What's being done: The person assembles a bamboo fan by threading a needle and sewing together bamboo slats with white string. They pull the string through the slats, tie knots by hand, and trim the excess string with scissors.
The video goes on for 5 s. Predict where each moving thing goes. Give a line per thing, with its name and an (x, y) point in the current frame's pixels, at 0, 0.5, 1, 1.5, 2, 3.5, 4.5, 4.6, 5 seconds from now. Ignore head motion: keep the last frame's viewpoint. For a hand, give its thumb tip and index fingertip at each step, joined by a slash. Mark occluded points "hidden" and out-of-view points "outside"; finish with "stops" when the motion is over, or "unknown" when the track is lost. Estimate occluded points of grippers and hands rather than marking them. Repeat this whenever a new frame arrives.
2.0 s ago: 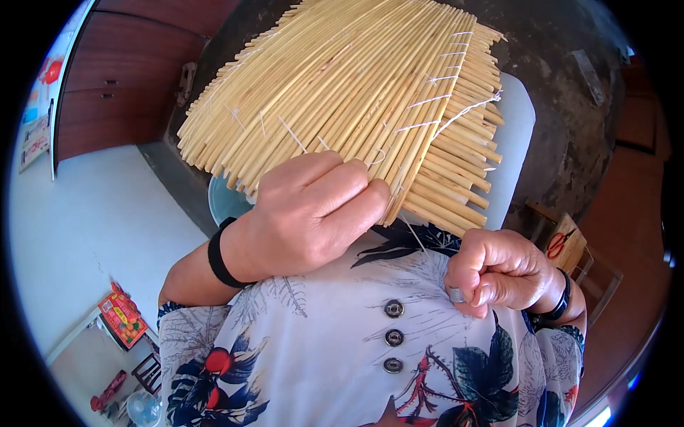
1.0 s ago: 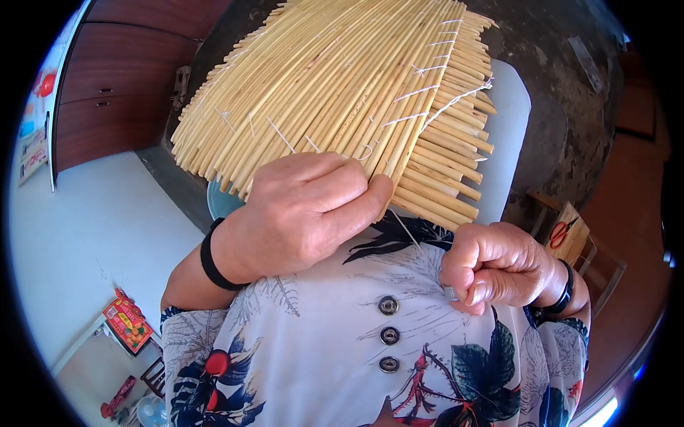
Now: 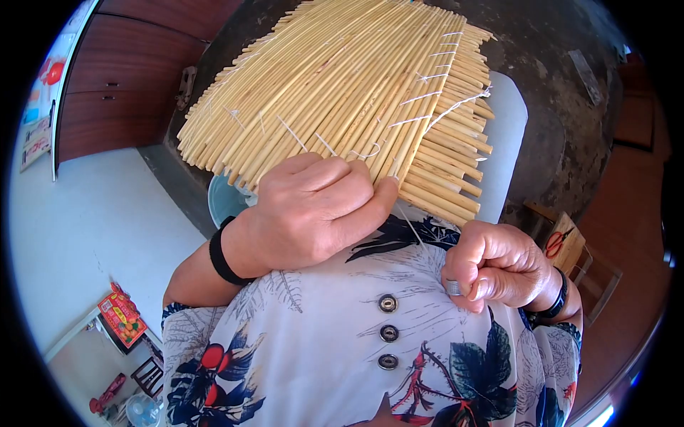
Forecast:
bamboo slat panel: (342, 96) (341, 69) outside outside outside outside outside outside outside
white string: (411, 227) (434, 205) outside hidden hidden hidden hidden outside outside
sewing needle: (467, 291) (495, 295) hidden outside hidden hidden outside outside outside
left hand: (355, 210)/(390, 182) (357, 147)/(363, 135) outside unknown
right hand: (473, 287)/(466, 285) (502, 296)/(498, 286) unknown

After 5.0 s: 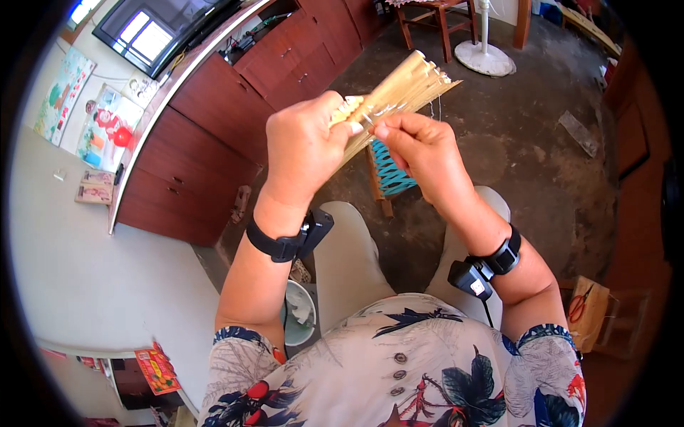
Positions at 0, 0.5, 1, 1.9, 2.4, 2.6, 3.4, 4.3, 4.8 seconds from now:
bamboo slat panel: (385, 105) (357, 214) (358, 221) (371, 215) (367, 220) (366, 222) (371, 220) (360, 229) (357, 231)
white string: (369, 121) (406, 251) (413, 261) (412, 261) (413, 263) (416, 268) (414, 263) (407, 268) (400, 271)
left hand: (352, 121)/(339, 109) (370, 259)/(372, 254) (384, 268)/(384, 261) (384, 269)/(389, 259) (384, 273)/(389, 265) (384, 273)/(387, 266) (387, 274)/(388, 265) (379, 276)/(381, 271) (376, 284)/(376, 274)
right hand: (379, 125)/(375, 134) (402, 257)/(402, 260) (406, 269)/(405, 271) (405, 255)/(401, 262) (408, 262)/(405, 264) (408, 269)/(404, 267) (409, 258)/(402, 259) (403, 259)/(396, 264) (404, 264)/(395, 267)

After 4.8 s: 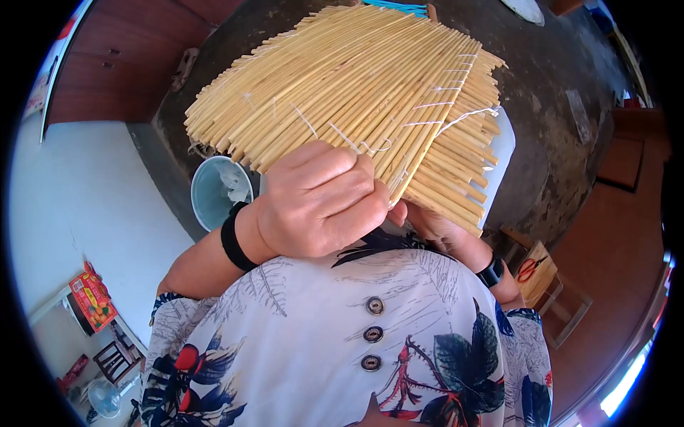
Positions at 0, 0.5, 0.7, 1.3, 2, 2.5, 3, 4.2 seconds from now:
bamboo slat panel: (353, 101) (371, 98) (372, 91) (386, 78) (368, 80) (361, 76) (363, 74) (354, 96)
white string: (399, 178) (378, 177) (373, 181) (396, 166) (360, 173) (354, 172) (354, 169) (336, 151)
sewing needle: hidden hidden hidden hidden (363, 174) (352, 167) (353, 162) (304, 111)
left hand: (365, 195)/(373, 181) (351, 177)/(349, 177) (353, 177)/(350, 182) (385, 173)/(375, 148) (343, 161)/(351, 146) (346, 161)/(357, 152) (347, 156)/(356, 144) (341, 160)/(350, 156)
right hand: (409, 171)/(389, 169) (459, 167)/(439, 144) (504, 168)/(469, 159) (458, 158)/(443, 152) (372, 171)/(367, 158) (357, 160)/(370, 157) (358, 155)/(371, 152) (317, 114)/(321, 95)

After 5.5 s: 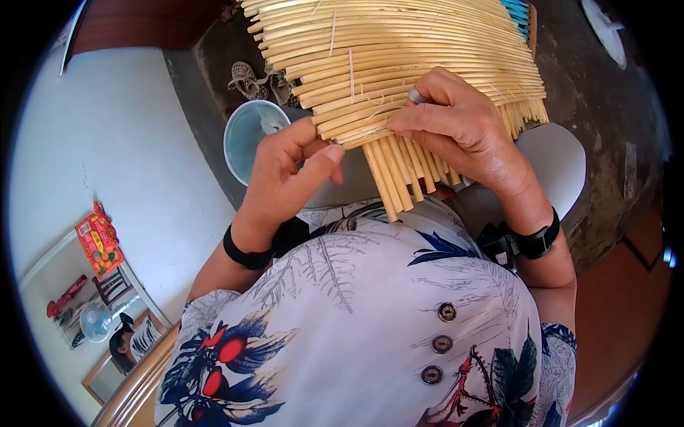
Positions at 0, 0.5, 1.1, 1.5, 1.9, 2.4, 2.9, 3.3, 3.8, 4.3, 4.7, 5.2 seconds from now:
white string: (379, 115) (376, 115) (376, 114) (376, 115) (377, 116) (378, 118) (381, 130) (379, 125) (377, 120) stops
sewing needle: (374, 130) (367, 131) (370, 126) (371, 129) (372, 130) (375, 130) (382, 132) (383, 125) (380, 120) (384, 119) (385, 119) (388, 115)
left hand: (333, 144)/(349, 126) (341, 148)/(352, 128) (333, 136)/(350, 132) (325, 141)/(312, 128) (333, 135)/(336, 126) (330, 136)/(334, 127) (335, 137)/(342, 131) (336, 137)/(325, 120) (363, 132)/(356, 119) (364, 129)/(362, 112) (363, 127)/(363, 111) (362, 120)/(361, 112)
right hand: (406, 131)/(400, 123) (405, 132)/(392, 125) (410, 129)/(393, 118) (408, 129)/(389, 120) (411, 134)/(399, 122) (409, 136)/(403, 122) (408, 137)/(408, 127) (406, 132)/(410, 121) (405, 126)/(408, 115) (408, 124)/(412, 114) (410, 128)/(411, 116) (410, 125)/(413, 110)

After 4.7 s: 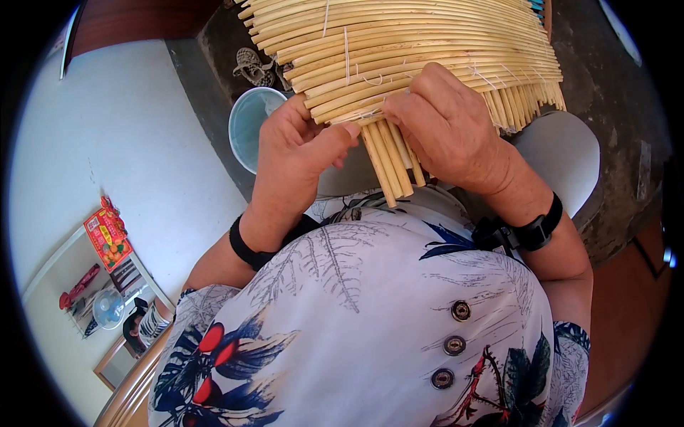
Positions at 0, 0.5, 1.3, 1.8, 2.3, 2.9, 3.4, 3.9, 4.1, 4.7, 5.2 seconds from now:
white string: (370, 113) (370, 110) (376, 108) (372, 106) (374, 106) (407, 102) (387, 100) (376, 103) stops
sewing needle: (375, 112) (378, 108) (388, 101) (383, 104) (385, 105) (415, 76) (405, 98) (385, 100) stops
left hand: (351, 122)/(353, 102) (349, 114)/(351, 104) (344, 112)/(349, 107) (346, 107)/(351, 105) (346, 105)/(352, 104) (347, 104)/(355, 105) (348, 103)/(354, 102) (349, 103)/(355, 97) (350, 103)/(355, 97) (351, 106)/(357, 97) (360, 110)/(362, 93)
right hand: (404, 121)/(404, 109) (403, 118)/(405, 103) (410, 104)/(416, 101) (398, 104)/(398, 94) (407, 113)/(412, 104) (419, 81)/(421, 74) (419, 98)/(420, 93) (417, 99)/(409, 88) (414, 100)/(403, 88) (400, 94)/(402, 86) (397, 85)/(403, 73)

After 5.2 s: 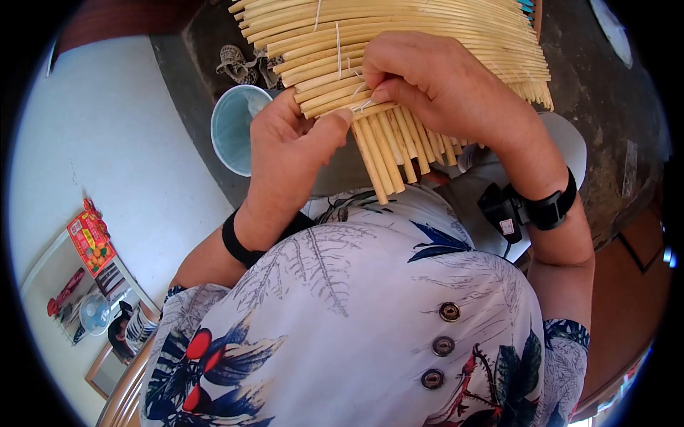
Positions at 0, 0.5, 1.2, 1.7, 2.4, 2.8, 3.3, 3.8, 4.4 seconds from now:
bamboo slat panel: (392, 49) (400, 46) (425, 48) (422, 45) (419, 43) (421, 39) stops
white string: (361, 107) (356, 101) (363, 97) (364, 95) (355, 92) (350, 93) (358, 90) (356, 83) (362, 91)
sewing needle: (368, 102) (363, 97) (368, 96) (369, 91) (359, 89) (361, 88) (364, 88) (364, 81) (368, 92)
left hand: (344, 113)/(345, 94) (340, 103)/(331, 82) (345, 99)/(336, 82) (346, 96)/(336, 76) (331, 97)/(319, 93) (315, 90)/(273, 77) (330, 93)/(333, 80) (327, 92)/(329, 85) (336, 95)/(336, 90)
right hand: (383, 88)/(389, 75) (377, 91)/(387, 79) (400, 108)/(396, 93) (395, 96)/(388, 78) (378, 82)/(386, 72) (389, 89)/(392, 81) (386, 87)/(391, 79) (389, 78)/(395, 70) (384, 89)/(390, 83)

